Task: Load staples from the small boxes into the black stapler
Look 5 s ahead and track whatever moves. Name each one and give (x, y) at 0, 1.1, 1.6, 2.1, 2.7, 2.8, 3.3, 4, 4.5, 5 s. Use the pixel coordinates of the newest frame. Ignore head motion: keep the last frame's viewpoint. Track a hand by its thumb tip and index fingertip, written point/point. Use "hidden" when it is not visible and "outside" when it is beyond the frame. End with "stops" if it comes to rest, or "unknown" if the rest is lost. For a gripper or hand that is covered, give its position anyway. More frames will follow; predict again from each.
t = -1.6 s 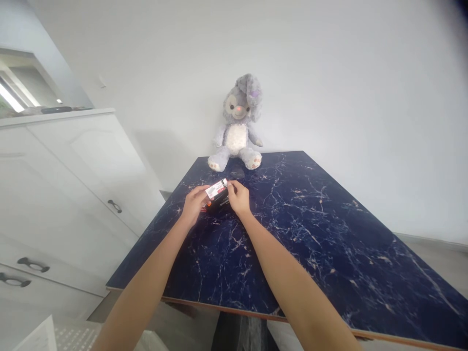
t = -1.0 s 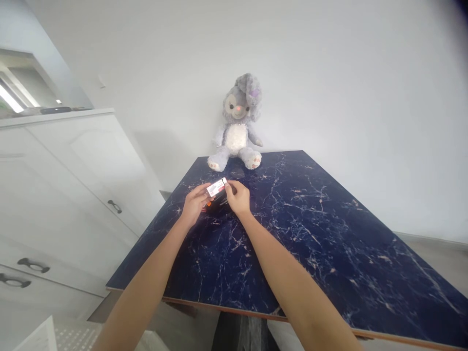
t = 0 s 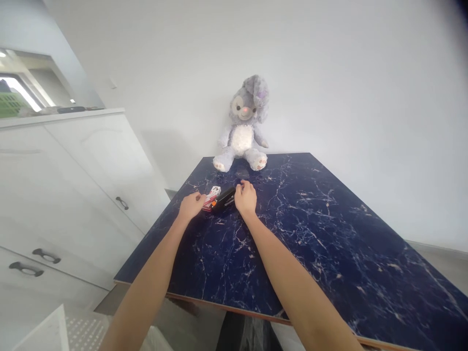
black stapler: (224, 200) (224, 200) (224, 200) (224, 200) (224, 200) (224, 200) (224, 200) (227, 196) (224, 197) (254, 216)
red and white staple box: (210, 199) (209, 196) (196, 185) (194, 195) (197, 197) (197, 194) (203, 192) (234, 201) stops
red and white staple box: hidden hidden hidden hidden (225, 207) (225, 205) (226, 203) (228, 206) (228, 207) (250, 230)
left hand: (204, 194)/(201, 199) (205, 197)/(205, 192) (201, 194)/(201, 187) (201, 203)/(201, 193) (204, 202)/(201, 198) (200, 198)/(196, 196) (207, 199)/(205, 194) (225, 205)/(218, 188) (216, 188)/(217, 187) (238, 203)/(244, 201)
right hand: (241, 184)/(241, 180) (249, 183)/(242, 187) (245, 184)/(238, 189) (250, 189)/(242, 192) (234, 211)/(243, 191) (231, 211)/(240, 188) (233, 207)/(230, 197) (233, 210)/(228, 203) (239, 205)/(235, 189) (263, 215)/(256, 208)

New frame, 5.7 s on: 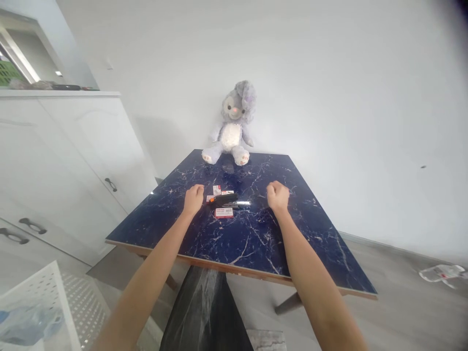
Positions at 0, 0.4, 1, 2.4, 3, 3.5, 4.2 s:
red and white staple box: (224, 212) (224, 212) (219, 211) (232, 205) (229, 194) (227, 192) (229, 187)
left hand: (202, 189)/(206, 187) (207, 199)/(209, 194) (203, 189)/(207, 188) (222, 201)/(224, 193) (218, 193)/(217, 185) (215, 192)/(218, 188) (217, 194)/(216, 189)
right hand: (268, 188)/(266, 196) (244, 197)/(247, 203) (220, 217)/(216, 197) (230, 194)/(229, 191) (234, 191)/(237, 183) (231, 197)/(231, 185) (230, 198)/(235, 189)

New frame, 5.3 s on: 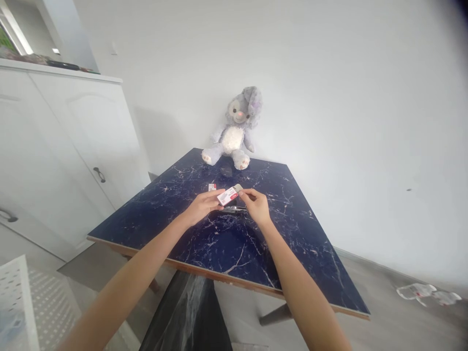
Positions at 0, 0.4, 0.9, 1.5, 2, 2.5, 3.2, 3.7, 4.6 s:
red and white staple box: (228, 195) (227, 195) (224, 196) (224, 198) (221, 198) (219, 193) (216, 193) (216, 193) (223, 198)
left hand: (221, 202)/(225, 191) (220, 198)/(221, 191) (219, 197)/(220, 192) (221, 199)/(222, 194) (216, 194)/(217, 190) (214, 193)/(215, 182) (214, 196)/(213, 184) (215, 199)/(214, 188) (224, 206)/(222, 196)
right hand: (241, 193)/(239, 193) (239, 196)/(238, 197) (238, 197)/(235, 194) (237, 199)/(235, 196) (231, 203)/(233, 202) (226, 205)/(231, 204) (229, 201)/(227, 197) (232, 200)/(233, 201) (237, 194)/(238, 194)

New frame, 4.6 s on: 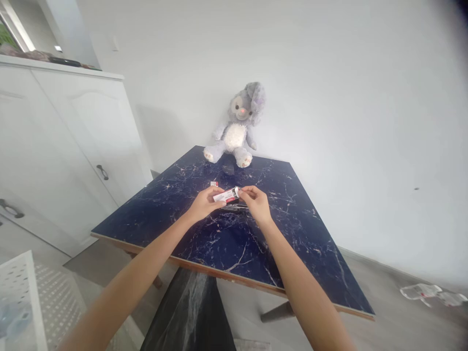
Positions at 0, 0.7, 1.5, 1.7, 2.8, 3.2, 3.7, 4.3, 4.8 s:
red and white staple box: (225, 196) (224, 197) (227, 204) (229, 222) (228, 218) stops
left hand: (226, 204)/(224, 194) (226, 204)/(226, 194) (230, 211)/(232, 200) (233, 218)/(235, 208) (223, 205)/(225, 195) stops
right hand: (240, 192)/(241, 192) (235, 196)/(237, 196) (242, 193)/(242, 197) (251, 187)/(253, 189) (244, 203)/(243, 199) (242, 209)/(240, 206) stops

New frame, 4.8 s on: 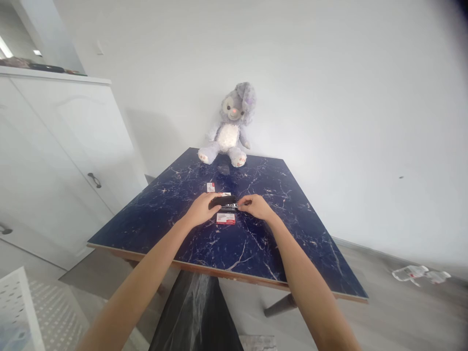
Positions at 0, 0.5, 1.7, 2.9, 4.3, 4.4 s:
right hand: (240, 208)/(239, 206) (240, 207)/(239, 204) (241, 206)/(239, 201) (252, 203)/(248, 199) (237, 204)/(236, 202) (237, 205)/(235, 203)

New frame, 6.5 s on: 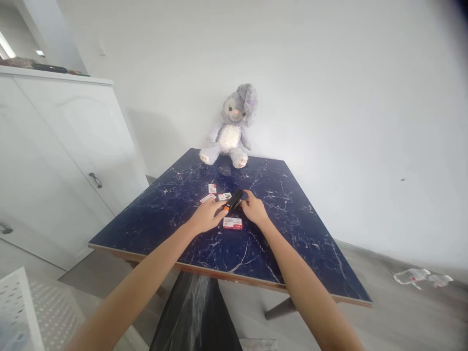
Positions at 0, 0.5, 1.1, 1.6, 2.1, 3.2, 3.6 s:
red and white staple box: (207, 199) (215, 203) (226, 210) (226, 209) hidden hidden hidden
red and white staple box: (233, 223) (233, 223) (233, 223) (236, 225) (224, 207) (230, 208) (230, 208)
left hand: (225, 210)/(227, 203) (216, 208)/(218, 204) (223, 215)/(227, 207) (231, 230)/(228, 226) (225, 210)/(215, 211) (226, 219)/(227, 201) (228, 220)/(229, 201)
right hand: (244, 202)/(243, 191) (244, 202)/(243, 191) (242, 206)/(235, 198) stops

